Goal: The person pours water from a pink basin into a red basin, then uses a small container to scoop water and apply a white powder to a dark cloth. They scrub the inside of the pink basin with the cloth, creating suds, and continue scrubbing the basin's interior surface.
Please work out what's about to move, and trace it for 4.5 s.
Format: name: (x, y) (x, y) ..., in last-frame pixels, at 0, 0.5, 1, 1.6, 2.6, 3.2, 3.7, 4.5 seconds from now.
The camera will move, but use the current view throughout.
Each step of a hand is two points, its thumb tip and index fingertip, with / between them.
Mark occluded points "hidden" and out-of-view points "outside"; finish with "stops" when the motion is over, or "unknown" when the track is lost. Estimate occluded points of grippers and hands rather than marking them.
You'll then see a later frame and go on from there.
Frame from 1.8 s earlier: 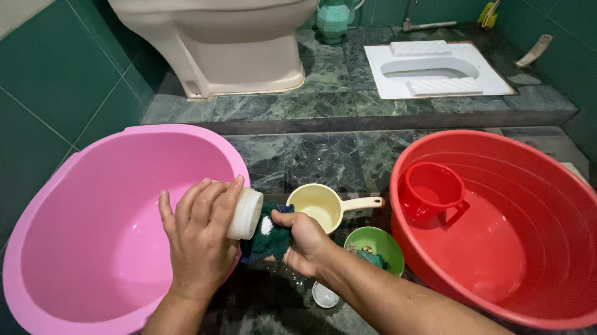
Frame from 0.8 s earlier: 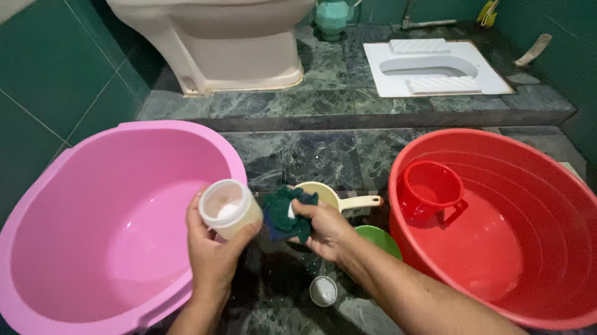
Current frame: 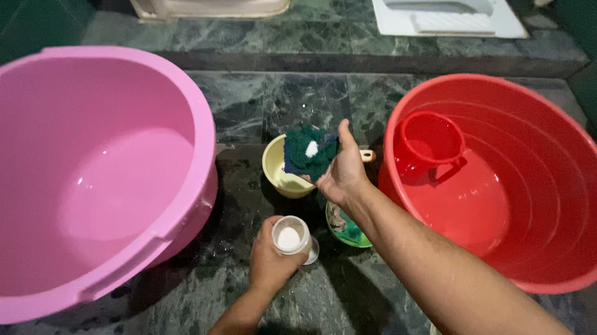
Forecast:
white plastic powder jar: (291, 237) (325, 253) (295, 228) (233, 233) (219, 238) (226, 239) (242, 229) (249, 221)
round white jar lid: (312, 251) (312, 251) (312, 251) (312, 251) (312, 251) (278, 215) (249, 219) (259, 213)
dark green scouring cloth: (309, 154) (307, 156) (292, 170) (274, 188) (261, 272) stops
left hand: (307, 251)/(284, 219) (331, 277)/(319, 235) (307, 246)/(286, 214) (253, 242)/(218, 224) (246, 247)/(215, 221) (254, 245)/(224, 223) (267, 242)/(244, 208) (275, 235)/(243, 186)
right hand: (347, 118)/(304, 127) (337, 121)/(300, 134) (317, 137)/(287, 148) (280, 168)/(270, 170) (272, 252)/(270, 242) (281, 229)/(279, 197) (260, 241)/(238, 197) (259, 238)/(244, 190)

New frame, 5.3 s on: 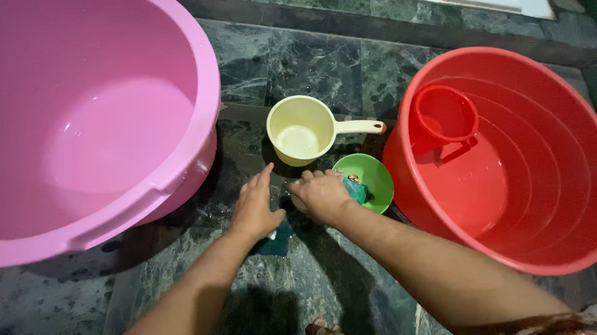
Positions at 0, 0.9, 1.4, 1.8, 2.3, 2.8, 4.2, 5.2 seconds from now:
white plastic powder jar: (298, 202) (312, 210) stops
dark green scouring cloth: (274, 241) (262, 242) (261, 243) (268, 240) (146, 191) (62, 151) (80, 171) (69, 170)
pink plastic basin: (91, 116) (91, 116) (91, 116) (91, 116) outside (27, 115) (21, 138) (24, 136)
left hand: (283, 215)/(269, 161) (249, 197)/(238, 168) (252, 183)/(235, 171) (244, 187)/(228, 154) (94, 149)/(84, 122) (119, 258)/(114, 226) outside outside
right hand: (307, 208)/(296, 188) (270, 232)/(260, 210) (289, 235)/(275, 227) (289, 236)/(277, 225) (198, 163)/(185, 145) (131, 124)/(131, 103) (134, 146)/(139, 127) (144, 143)/(145, 125)

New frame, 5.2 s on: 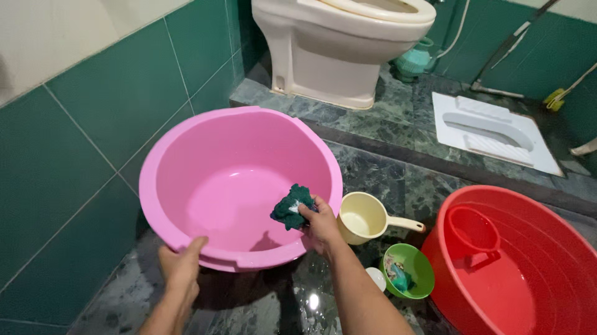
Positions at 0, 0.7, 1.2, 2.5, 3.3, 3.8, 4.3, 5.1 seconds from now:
dark green scouring cloth: (293, 207) (262, 228) (242, 233) (185, 246) (192, 241) (201, 249) (221, 247) (242, 241)
pink plastic basin: (241, 188) (236, 191) (233, 193) (229, 175) (250, 173) (257, 177) (262, 172) (262, 178)
left hand: (206, 238)/(186, 237) (166, 192)/(146, 171) (165, 203)/(143, 180) (186, 232)/(158, 217) (182, 225)/(168, 213) (190, 224)/(176, 210) (195, 221)/(181, 209) (190, 224)/(178, 208)
right hand: (300, 204)/(300, 196) (273, 226)/(268, 215) (257, 221)/(248, 219) (179, 274)/(182, 235) (205, 247)/(194, 236) (213, 261)/(208, 248) (230, 246)/(225, 247) (250, 231)/(242, 230)

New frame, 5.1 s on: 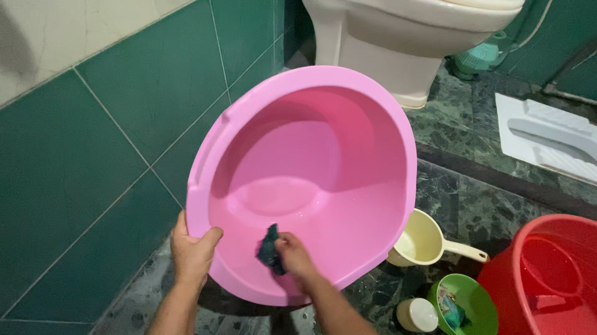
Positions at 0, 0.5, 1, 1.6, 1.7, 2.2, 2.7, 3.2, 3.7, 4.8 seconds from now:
dark green scouring cloth: (271, 249) (324, 228) (242, 248) (296, 244) (292, 234) (310, 239) (258, 254) (231, 239) (228, 238) (241, 257)
pink plastic basin: (301, 185) (290, 176) (303, 183) (304, 181) (303, 181) (304, 185) (310, 189) (301, 179) stops
left hand: (219, 229)/(208, 210) (217, 226)/(201, 205) (222, 226)/(212, 210) (223, 223)/(211, 205) (222, 225)/(209, 204) (223, 226)/(211, 205) (222, 227)/(211, 206) (222, 229)/(208, 212) (225, 224)/(210, 207) (233, 221)/(220, 200)
right hand: (280, 240)/(271, 237) (322, 235)/(324, 229) (244, 254)/(243, 244) (304, 246)/(297, 242) (301, 243)/(295, 239) (320, 234)/(318, 225) (259, 260)/(256, 242) (236, 251)/(234, 234) (233, 247)/(233, 233) (243, 277)/(252, 249)

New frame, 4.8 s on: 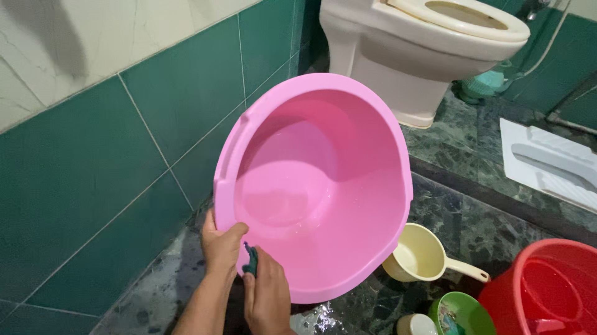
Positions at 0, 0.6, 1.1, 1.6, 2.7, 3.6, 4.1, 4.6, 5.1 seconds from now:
dark green scouring cloth: (250, 261) (285, 281) hidden hidden (299, 259) (224, 240) (259, 251) (319, 249) (280, 257)
pink plastic basin: (312, 188) (307, 185) (307, 164) (313, 170) (280, 190) (299, 189) (297, 187) (305, 199) (334, 208)
left hand: (244, 225)/(231, 205) (279, 222)/(269, 181) (315, 239)/(330, 205) (314, 238)/(330, 206) (200, 215)/(183, 212) (213, 220)/(202, 212) (222, 224)/(214, 204) (219, 226)/(208, 205) (241, 224)/(234, 208)
right hand: (251, 280)/(261, 254) (281, 294)/(278, 261) (257, 277)/(267, 250) (250, 273)/(260, 252) (287, 273)/(293, 257) (231, 249)/(231, 235) (261, 254)/(262, 243) (310, 260)/(319, 258) (278, 263)/(277, 260)

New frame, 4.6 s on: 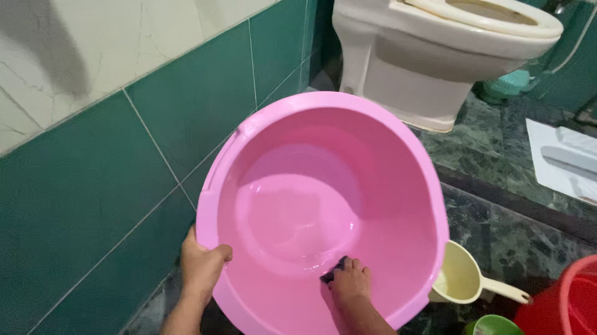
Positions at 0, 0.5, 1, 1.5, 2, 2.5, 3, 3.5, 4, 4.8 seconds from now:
dark green scouring cloth: (335, 270) (293, 278) (261, 257) (273, 264) (343, 285) (319, 287) (334, 284) (305, 285) (283, 265) (330, 291)
pink plastic basin: (321, 219) (354, 230) (352, 229) (362, 233) (364, 236) (354, 231) (358, 232) (355, 234) (364, 237) (358, 234)
left hand: (227, 251)/(215, 227) (251, 249)/(243, 230) (247, 251)/(237, 229) (250, 245)/(242, 226) (251, 246)/(246, 227) (246, 250)/(238, 233) (249, 248)/(243, 230) (249, 249)/(241, 232) (253, 248)/(246, 232) (250, 249)/(242, 228)
right hand: (326, 283)/(336, 280) (290, 286)/(289, 280) (267, 258)/(257, 257) (273, 267)/(273, 261) (334, 304)/(344, 300) (315, 302)/(322, 299) (349, 282)/(346, 271) (301, 299)/(304, 292) (291, 261)/(285, 255) (317, 297)/(323, 286)

